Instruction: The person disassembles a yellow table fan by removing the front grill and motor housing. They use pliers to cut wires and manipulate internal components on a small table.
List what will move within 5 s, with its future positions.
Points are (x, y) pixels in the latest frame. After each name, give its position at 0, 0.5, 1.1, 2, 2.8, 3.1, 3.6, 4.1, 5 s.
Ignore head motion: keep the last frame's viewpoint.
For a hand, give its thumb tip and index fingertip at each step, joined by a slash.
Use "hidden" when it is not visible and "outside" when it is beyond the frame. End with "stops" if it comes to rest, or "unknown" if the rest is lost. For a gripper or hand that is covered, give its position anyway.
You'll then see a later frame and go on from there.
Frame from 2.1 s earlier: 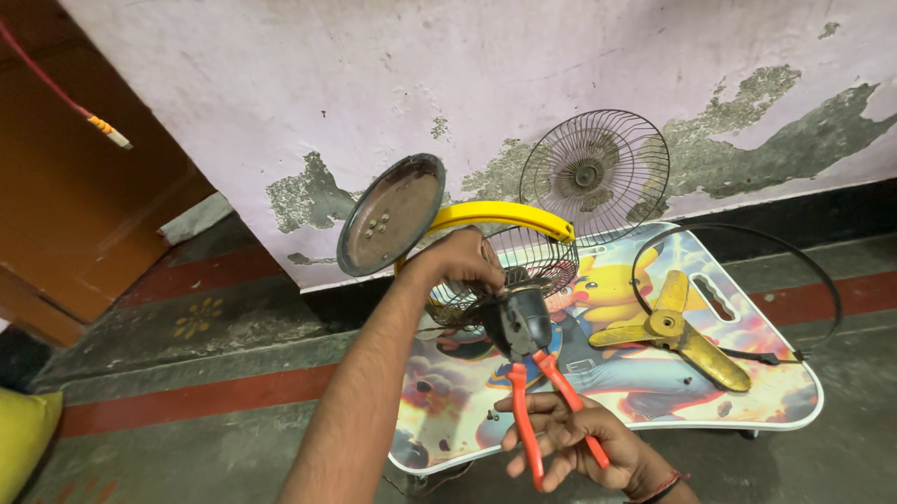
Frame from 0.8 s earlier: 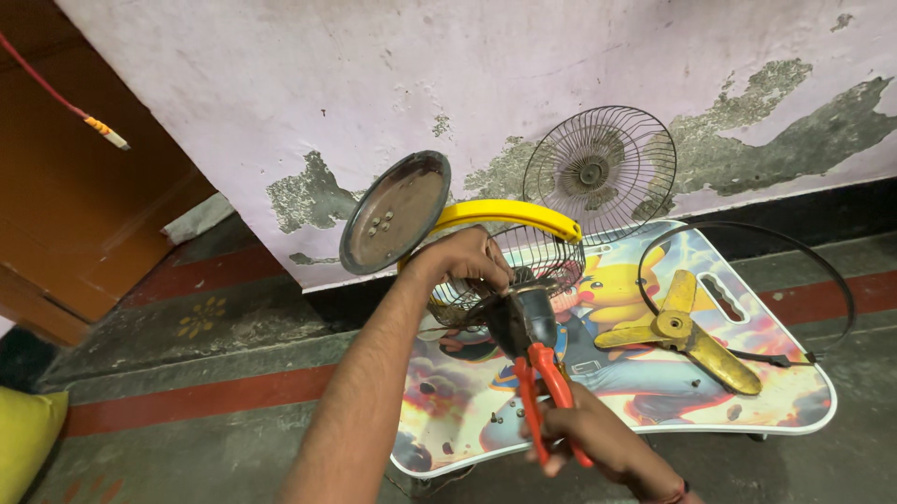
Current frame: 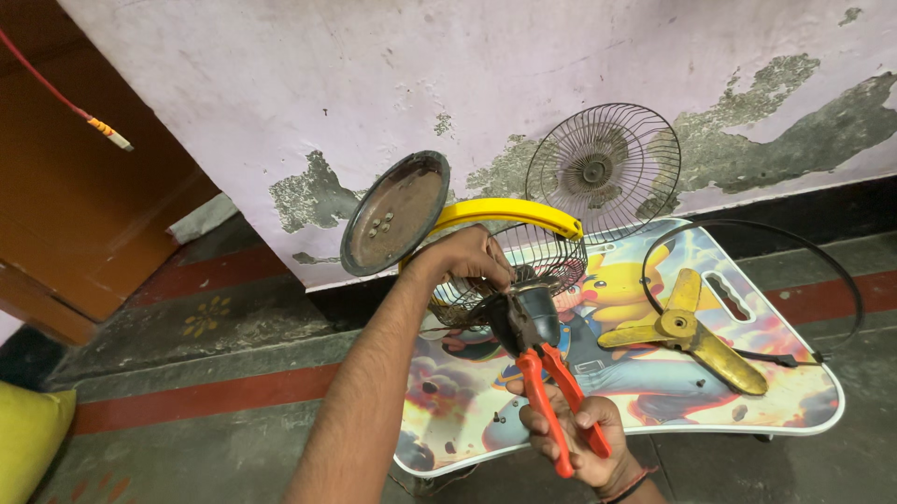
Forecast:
red-handled pliers: (544, 367) (539, 364) (535, 366) (537, 367) (582, 332) (592, 336) stops
right hand: (582, 418)/(511, 387) (543, 424)/(542, 408) (577, 422)/(503, 384) (573, 412)/(525, 380) (572, 321)/(589, 304) (504, 289)/(514, 285) stops

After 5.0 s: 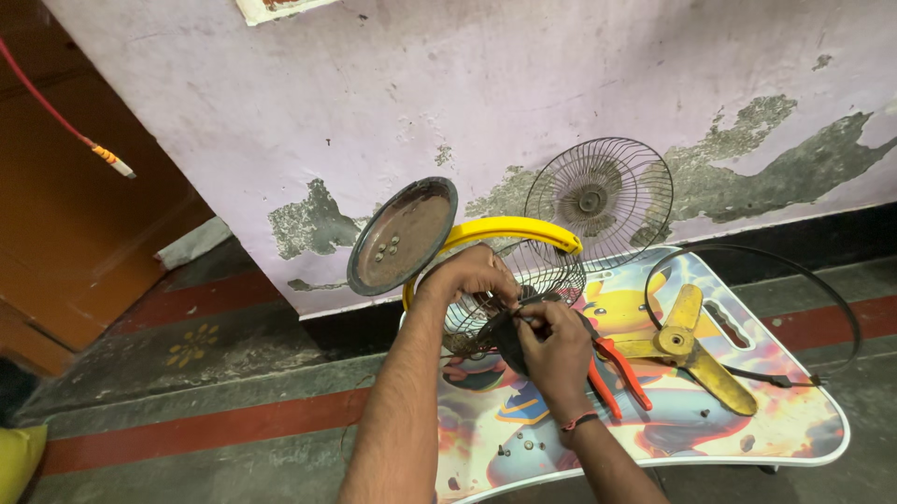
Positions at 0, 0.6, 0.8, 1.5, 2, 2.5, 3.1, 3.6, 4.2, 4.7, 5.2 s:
yellow table fan body with motor, rear grill and base: (506, 276) (505, 278) (503, 279) (501, 280) (501, 282) (504, 278) (502, 281) (501, 286) (497, 291) (500, 298) (503, 313)
left hand: (511, 294)/(512, 293) (509, 296)/(511, 295) (509, 295)/(513, 295) (505, 300)/(510, 297) (505, 302)/(511, 298) (507, 297)/(512, 296) (509, 303)/(509, 301) (511, 312)/(509, 309) (532, 298)/(508, 304) (535, 331)/(501, 324) (550, 345)/(539, 310)
right hand: (517, 320)/(527, 315) (515, 317)/(526, 316) (515, 318)/(524, 315) (516, 319)/(525, 319) (514, 321)/(521, 320) (516, 320)/(530, 313) (517, 316)/(536, 315) (516, 323)/(525, 268) (520, 329)/(525, 271) (528, 343)/(542, 295) (539, 346)/(548, 310)

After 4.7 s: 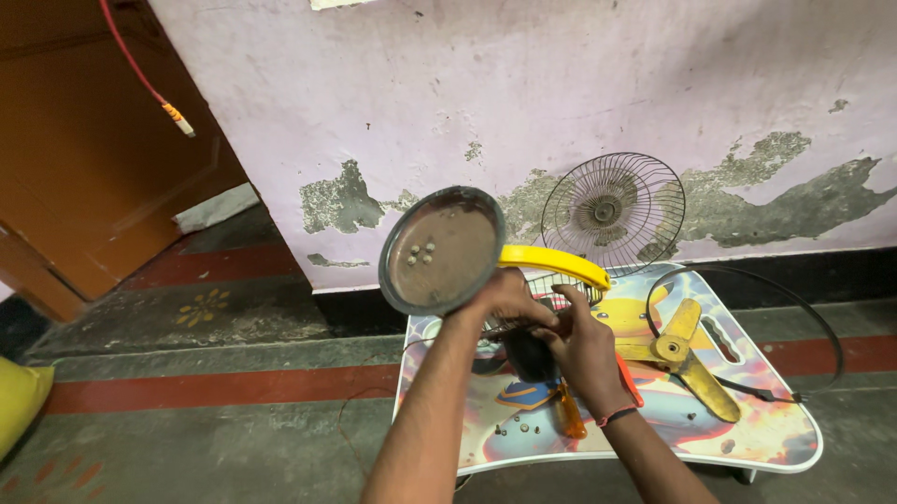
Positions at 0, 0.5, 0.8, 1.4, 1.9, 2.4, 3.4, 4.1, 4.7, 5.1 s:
yellow table fan body with motor, rear grill and base: (517, 290) (519, 304) (515, 304) (516, 315) (512, 316) (512, 311) (501, 303) (510, 291) stops
left hand: (546, 324)/(514, 315) (560, 338)/(552, 305) (563, 331)/(552, 307) (559, 335)/(534, 295) (558, 336)/(530, 297) (552, 334)/(528, 295) (545, 342)/(532, 331) (515, 363)/(494, 319) (530, 355)/(508, 335) (519, 349)/(505, 325)
right hand: (540, 333)/(558, 291) (549, 338)/(561, 305) (547, 344)/(554, 304) outside outside (530, 402)/(530, 395) (499, 284)/(495, 265) (513, 220)/(521, 205) (529, 212)/(538, 206) (568, 253)/(574, 235)

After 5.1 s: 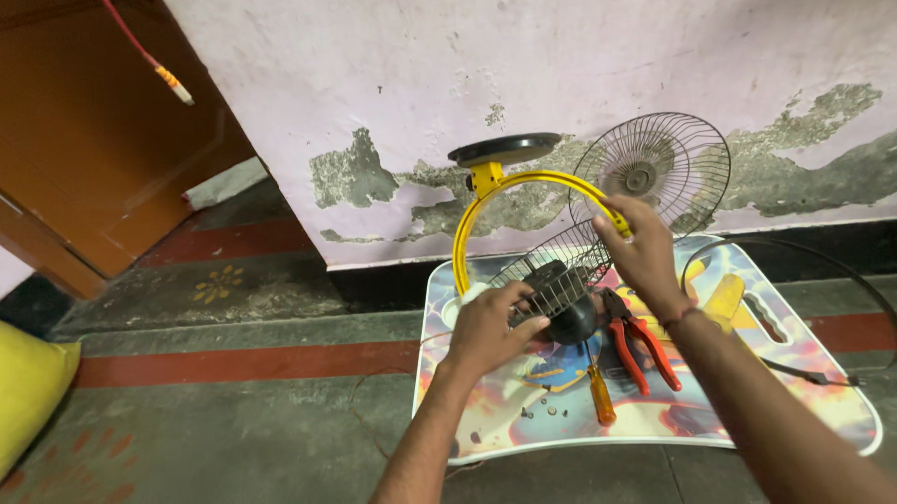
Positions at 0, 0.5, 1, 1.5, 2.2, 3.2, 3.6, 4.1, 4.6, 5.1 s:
yellow table fan body with motor, rear grill and base: (540, 262) (545, 277) (547, 289) (551, 292) (586, 287) (607, 255) (599, 257) (591, 265) (573, 264) (566, 264)
left hand: (544, 323)/(529, 298) (456, 326)/(448, 313) (350, 392)/(345, 390) (343, 394)/(339, 391) (375, 395)/(369, 389) (616, 370)/(614, 360) (566, 336)/(548, 308) (573, 303)/(561, 287) (575, 254)/(570, 237) (549, 281)/(549, 251)
right hand: (599, 222)/(605, 201) (607, 270)/(614, 236) (611, 294)/(605, 264) (660, 306)/(643, 267) (706, 308)/(689, 265) (650, 263)/(652, 235) (648, 262)/(648, 225) (642, 322)/(661, 267) (592, 339)/(640, 289) (600, 329)/(631, 292)

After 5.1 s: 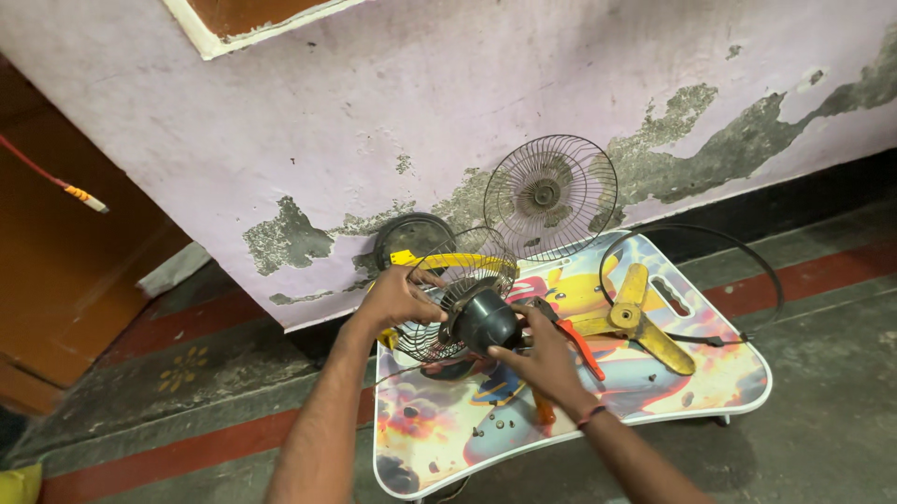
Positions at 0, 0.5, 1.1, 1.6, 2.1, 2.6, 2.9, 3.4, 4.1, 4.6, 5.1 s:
red-handled pliers: (565, 332) (542, 332) (513, 381) (454, 375) (455, 368) (466, 368) (467, 370) (463, 370) (479, 369) (473, 368) (483, 362)
left hand: (440, 317)/(440, 288) (433, 312)/(441, 289) (423, 319)/(444, 296) (427, 320)/(450, 294) stops
right hand: (496, 350)/(519, 308) (550, 379)/(575, 333) (546, 447)/(517, 419) (524, 438)/(465, 407) (531, 426)/(462, 407) (527, 433)/(478, 385) (500, 441)/(477, 394) (533, 430)/(458, 408) (506, 439)/(484, 391) (537, 424)/(462, 404) (522, 425)/(493, 386)

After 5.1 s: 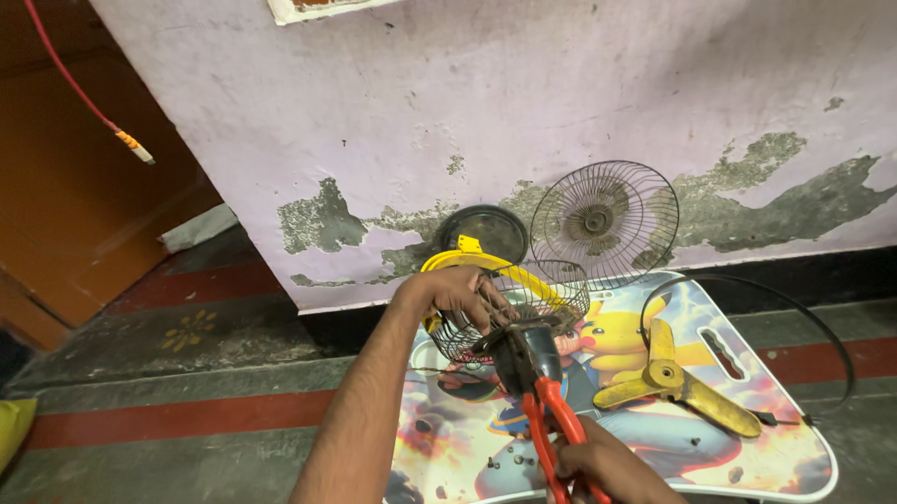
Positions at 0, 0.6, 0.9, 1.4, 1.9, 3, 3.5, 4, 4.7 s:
red-handled pliers: (541, 396) (544, 399) (540, 400) (537, 403) (540, 402) (615, 407) (615, 407) (615, 407) (590, 385)
left hand: (478, 333)/(502, 317) (481, 335)/(504, 319) (480, 333)/(505, 319) (479, 336)/(504, 318) (480, 336)/(505, 317) (488, 330)/(511, 311) (488, 331)/(513, 312) (499, 321)/(517, 304) (493, 320)/(514, 304)
right hand: (566, 470)/(533, 418) (592, 469)/(513, 420) (568, 477)/(514, 432) (583, 474)/(502, 429) (559, 471)/(533, 424) (531, 344)/(538, 336) (517, 332)/(526, 333) (523, 324)/(528, 320) (585, 425)/(617, 373)

